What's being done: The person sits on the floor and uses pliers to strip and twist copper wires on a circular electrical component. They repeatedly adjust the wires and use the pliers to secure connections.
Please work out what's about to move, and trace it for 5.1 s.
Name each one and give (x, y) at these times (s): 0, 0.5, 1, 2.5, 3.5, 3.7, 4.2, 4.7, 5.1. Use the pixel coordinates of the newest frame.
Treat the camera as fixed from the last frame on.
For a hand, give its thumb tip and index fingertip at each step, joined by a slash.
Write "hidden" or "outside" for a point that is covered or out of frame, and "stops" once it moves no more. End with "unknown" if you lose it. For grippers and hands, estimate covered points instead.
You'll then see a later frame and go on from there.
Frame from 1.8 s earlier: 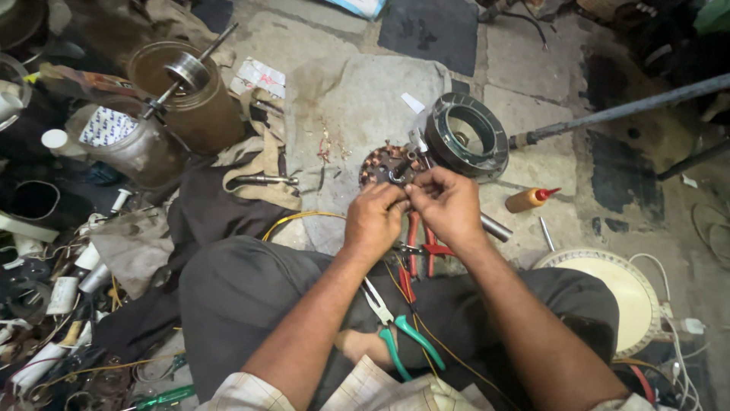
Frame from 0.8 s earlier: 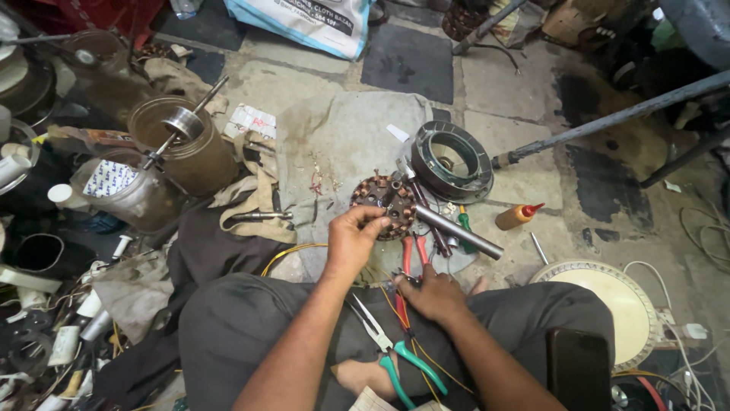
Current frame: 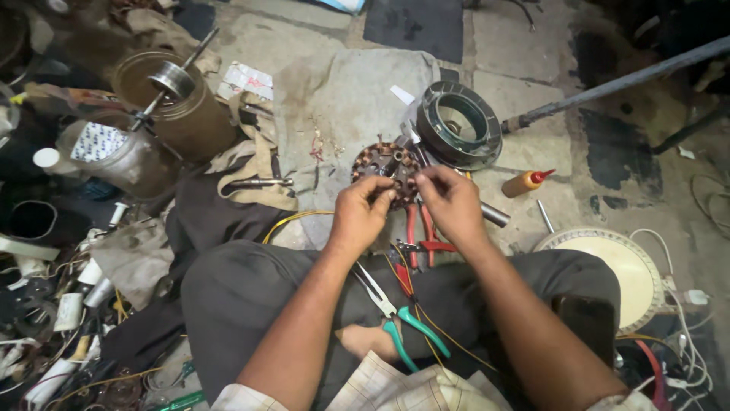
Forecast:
green-handled long-nose pliers: (395, 316) (392, 315) (398, 316) (403, 255) (401, 287) (388, 319) (381, 328) stops
left hand: (392, 194)/(391, 183) (380, 179)/(379, 175) (369, 173)/(368, 171) (379, 174)/(376, 172) (380, 176)/(377, 170) (379, 173)/(378, 169) (374, 169)/(367, 170) (375, 173)/(369, 174) (382, 179)/(373, 177)
right hand: (420, 184)/(420, 183) (395, 360)/(395, 315) (399, 355)/(410, 327) (417, 290)/(403, 275) (419, 328)/(404, 316) (403, 305)/(405, 278) (382, 198)/(386, 190) stops

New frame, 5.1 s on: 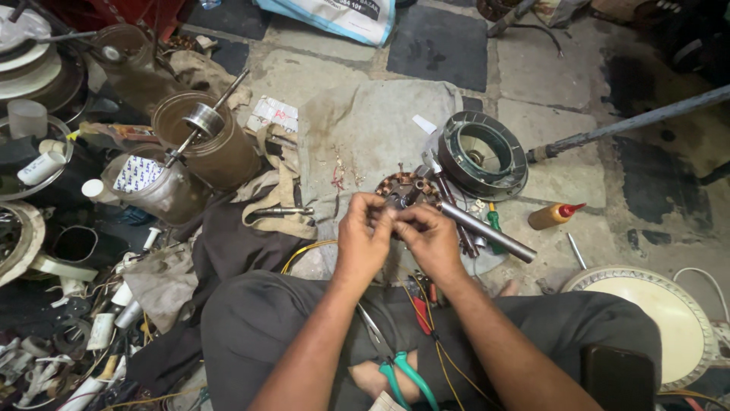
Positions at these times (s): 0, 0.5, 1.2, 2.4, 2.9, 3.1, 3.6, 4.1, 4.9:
left hand: (390, 210)/(382, 207) (393, 212)/(386, 208) (381, 212)/(382, 211) (386, 218)/(387, 217) (387, 218)/(387, 218) (386, 217)/(386, 216) (380, 209)/(380, 207) (369, 205)/(367, 211) (384, 207)/(381, 208)
right hand: (396, 223)/(396, 218) (399, 227)/(398, 222) (393, 231)/(397, 223) (394, 231)/(393, 226) (394, 229)/(392, 223) (394, 229)/(393, 223) (434, 237)/(433, 222) (405, 383)/(399, 333) (395, 226)/(394, 218)

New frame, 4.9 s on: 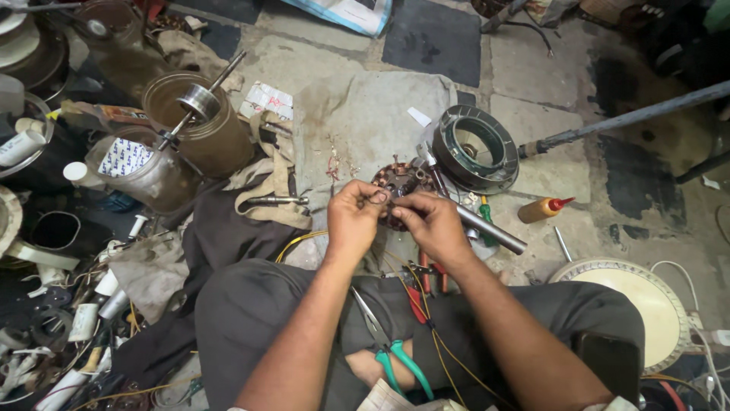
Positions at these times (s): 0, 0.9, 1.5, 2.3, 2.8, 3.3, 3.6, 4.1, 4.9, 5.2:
red-handled wire stripper: (420, 280) (420, 280) (420, 280) (420, 280) (420, 280) (424, 283) (420, 287) (435, 278) (416, 261) (419, 289)
left hand: (385, 194)/(382, 195) (382, 194)/(379, 197) (383, 197)/(378, 200) (374, 193)/(369, 196) (374, 191)/(368, 193) (368, 191)/(365, 191) (367, 196)/(364, 188) (369, 196)/(366, 189) (374, 202)/(372, 194) (340, 201)/(311, 166)
right hand: (396, 213)/(396, 205) (394, 214)/(393, 205) (392, 216)/(390, 209) (414, 273)/(416, 253) (404, 383)/(394, 319) (430, 278)/(437, 255) (405, 301)/(438, 262) (435, 278)/(414, 271) (415, 250)/(391, 249) (415, 305)/(418, 256)

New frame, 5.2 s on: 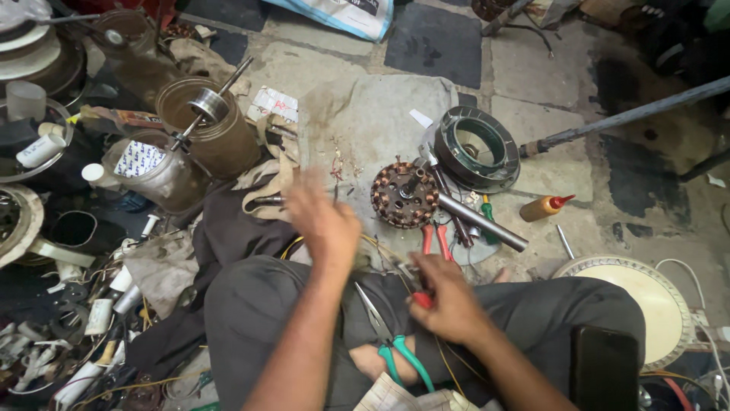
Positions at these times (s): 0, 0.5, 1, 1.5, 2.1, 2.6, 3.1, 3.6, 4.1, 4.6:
green-handled long-nose pliers: (390, 341) (390, 341) (390, 341) (390, 341) (416, 339) (450, 316) (448, 240) (457, 230) (455, 238) (452, 240)
red-handled wire stripper: (416, 288) (432, 270) (390, 296) stops
left hand: (338, 203)/(309, 169) (403, 218)/(398, 211) (400, 221)/(400, 209) (395, 219)/(398, 198) (398, 223)/(399, 211) (395, 220)/(392, 195) (382, 219)/(372, 193) (393, 211)/(384, 185) (391, 218)/(382, 194) (390, 225)/(381, 202)
right hand: (414, 305)/(416, 257) (426, 289)/(446, 255) (420, 257)/(433, 255) (404, 283)/(416, 269) (426, 349)/(414, 327) (457, 374)/(447, 300) (474, 268)/(463, 242) (479, 267)/(470, 233) (479, 271)/(461, 249) (477, 270)/(463, 253)

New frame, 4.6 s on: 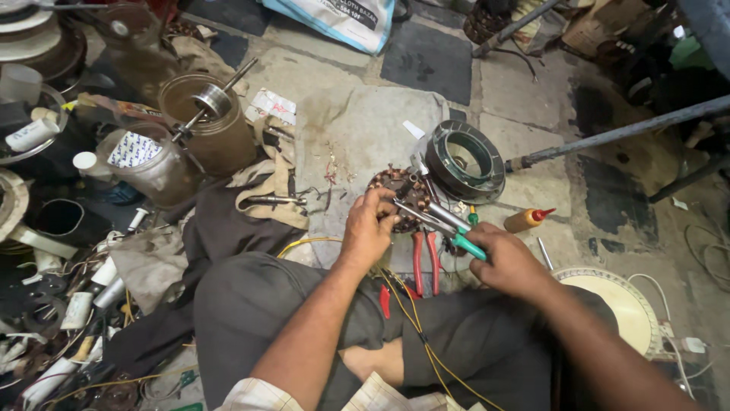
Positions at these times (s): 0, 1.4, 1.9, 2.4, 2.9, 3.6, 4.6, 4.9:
green-handled long-nose pliers: (454, 235) (458, 227) (452, 236) (438, 256) (430, 263) (503, 232) (402, 250) (402, 250)
left hand: (396, 218)/(390, 194) (398, 214)/(389, 171) (402, 216)/(401, 206) stops
right hand: (476, 264)/(464, 247) (478, 255)/(468, 234) (464, 268)/(466, 241) (438, 287)/(435, 280) (428, 291)/(426, 284) (483, 256)/(478, 245) (417, 207)/(415, 211) (413, 218)/(409, 218)

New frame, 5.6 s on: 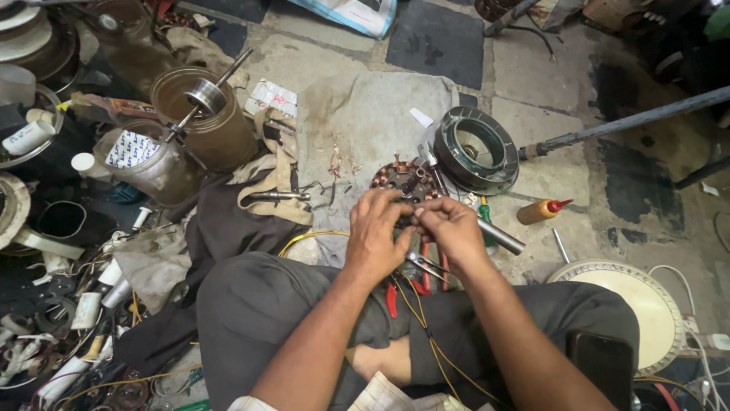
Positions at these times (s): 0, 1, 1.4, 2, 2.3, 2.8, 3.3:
left hand: (409, 229)/(408, 212) (406, 210)/(405, 206) (407, 210)/(405, 203) (408, 208)/(405, 204) (407, 207)/(404, 203) (411, 217)/(408, 193) (409, 219)/(402, 183)

